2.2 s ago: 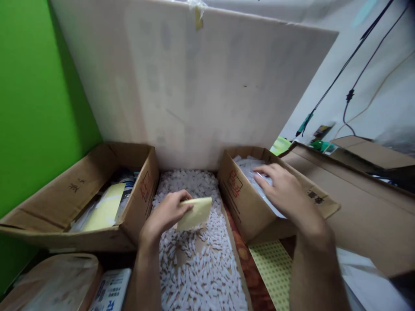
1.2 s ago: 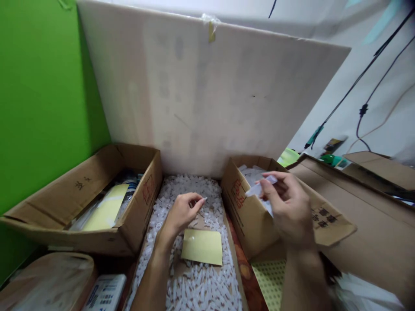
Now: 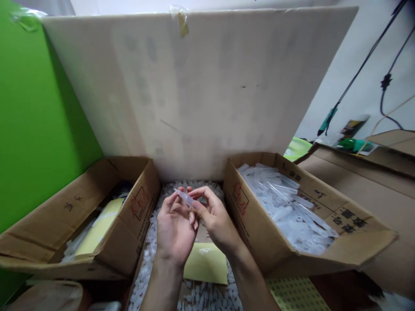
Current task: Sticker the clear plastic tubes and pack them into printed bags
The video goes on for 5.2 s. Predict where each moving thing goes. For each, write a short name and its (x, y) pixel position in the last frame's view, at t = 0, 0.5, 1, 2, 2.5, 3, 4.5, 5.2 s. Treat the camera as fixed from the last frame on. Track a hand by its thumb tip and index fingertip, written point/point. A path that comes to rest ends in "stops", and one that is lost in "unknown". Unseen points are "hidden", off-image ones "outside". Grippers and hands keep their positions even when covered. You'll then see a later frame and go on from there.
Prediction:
clear plastic tube: (186, 199) (189, 200) (195, 201) (200, 199) (211, 203) (213, 203) (209, 203) (206, 203)
small white plastic tip: (177, 191) (180, 192) (186, 193) (196, 197) (200, 200) (203, 199) hidden hidden
small white plastic cap: hidden hidden hidden hidden hidden (184, 199) (196, 207) (198, 205)
left hand: (179, 193)/(185, 193) (182, 193)/(186, 192) (188, 194)/(194, 195) (194, 200)/(192, 197) (180, 238)/(181, 237) (186, 203)/(185, 200) (195, 202)/(194, 220) (199, 205)/(200, 217)
right hand: (189, 199)/(191, 200) (194, 198)/(194, 200) (197, 198)/(201, 202) (193, 200)/(190, 200) (200, 201)/(202, 204) (204, 201)/(206, 204) (199, 202)/(205, 208) (203, 199)/(208, 204)

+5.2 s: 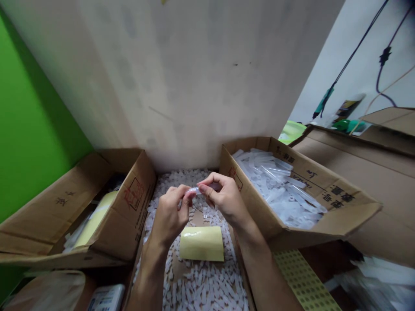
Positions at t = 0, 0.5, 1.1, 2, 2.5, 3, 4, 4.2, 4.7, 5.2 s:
yellow sticker sheet: (202, 244) (200, 240) (188, 198) (204, 215) (206, 220) (205, 222) (204, 224) stops
clear plastic tube: (200, 189) (214, 179) (206, 196) (207, 195) (207, 199) stops
small white plastic cap: (192, 191) (208, 191) hidden hidden hidden hidden hidden hidden hidden hidden
left hand: (193, 191)/(194, 202) (188, 232)/(187, 227) (186, 199)/(185, 198) (187, 195)/(190, 196) (190, 198)/(191, 204) (189, 198)/(190, 204) (188, 200)/(190, 204) stops
right hand: (196, 185)/(202, 189) (207, 177)/(207, 179) (192, 198)/(190, 196) (199, 197)/(196, 200) (199, 201)/(196, 204) (197, 203)/(195, 206) (196, 204)/(194, 207) stops

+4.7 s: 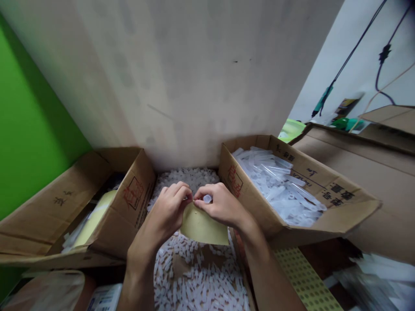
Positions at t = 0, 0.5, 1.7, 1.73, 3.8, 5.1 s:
yellow sticker sheet: (204, 225) (205, 226) (202, 229) (202, 229) hidden (180, 278)
left hand: (187, 197)/(190, 203) (186, 198)/(189, 203) (196, 196)/(198, 204) (196, 196)/(198, 204) unknown
right hand: (196, 202)/(192, 207) (196, 203)/(192, 207) (194, 202)/(197, 210) (194, 202)/(198, 211) (186, 203)/(175, 197) (195, 191)/(190, 187)

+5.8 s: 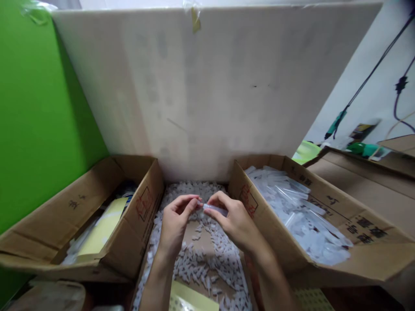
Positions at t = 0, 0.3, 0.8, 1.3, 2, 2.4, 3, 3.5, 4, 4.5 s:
yellow sticker sheet: (193, 302) (193, 302) (193, 302) (193, 302) (193, 302) (193, 302) (193, 302) (193, 302) outside (203, 227)
clear plastic tube: (215, 209) (210, 209) (212, 211) (220, 206) (217, 209) (216, 210) (212, 211) (208, 212) (233, 195) (241, 197)
small white plastic cap: hidden hidden hidden hidden (200, 209) (205, 210) (201, 211) (211, 207) (221, 203) (234, 210)
left hand: (199, 202)/(201, 200) (200, 202)/(199, 203) (207, 207)/(206, 206) (181, 246)/(183, 245) (195, 208)/(198, 207) (204, 210)/(209, 209) (202, 207)/(202, 219) (199, 213)/(204, 212) (187, 295)/(188, 275) (195, 216)/(198, 218)
right hand: (204, 207)/(207, 210) (200, 206)/(206, 212) (205, 201)/(215, 212) (209, 204)/(208, 202) (205, 214)/(206, 205) (209, 201)/(215, 208) (211, 201)/(220, 210) (205, 201)/(212, 213) (227, 188)/(231, 195) (233, 187)/(232, 195)

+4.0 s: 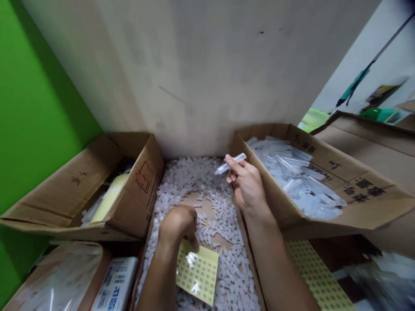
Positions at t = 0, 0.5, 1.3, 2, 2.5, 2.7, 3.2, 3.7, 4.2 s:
yellow sticker sheet: (195, 271) (203, 194) (203, 163) (202, 164) (204, 173) (204, 181) (207, 185) (204, 190) (203, 190)
clear plastic tube: (231, 163) (239, 164) (237, 164) (212, 181) (221, 174) (221, 175) (216, 180) stops
small white plastic cap: (219, 171) (233, 176) hidden hidden hidden hidden hidden hidden hidden
left hand: (191, 249)/(191, 234) (194, 185)/(197, 187) (193, 171)/(190, 175) (191, 169)/(191, 177) (197, 177)/(198, 176) (197, 176)/(199, 179) (198, 179)/(201, 180) (194, 182)/(195, 187) (198, 179)/(198, 184)
right hand: (225, 155)/(230, 163) (232, 154)/(231, 163) (218, 159)/(220, 160) (198, 179)/(191, 175) (203, 173)/(202, 175) (203, 172)/(203, 177) (209, 177)/(201, 182) (202, 182)/(198, 186) (204, 181)/(200, 185)

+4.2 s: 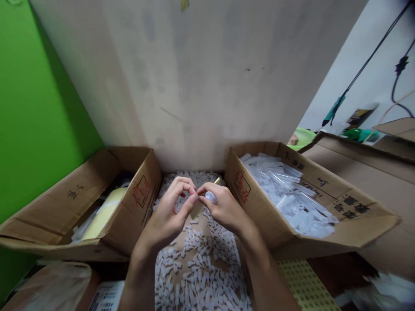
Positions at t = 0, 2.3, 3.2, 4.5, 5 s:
yellow sticker sheet: (199, 206) (191, 205) (211, 281) stops
clear plastic tube: hidden hidden hidden (197, 199) (212, 193)
small white plastic tip: hidden hidden hidden (189, 199) (200, 191)
left hand: (195, 194)/(194, 200) (182, 197)/(186, 198) (193, 232)/(200, 233) (195, 196)/(191, 196) (174, 234)/(177, 230)
right hand: (200, 197)/(197, 200) (199, 196)/(190, 196) (292, 231)/(278, 223) (187, 194)/(187, 204) (197, 193)/(202, 195)

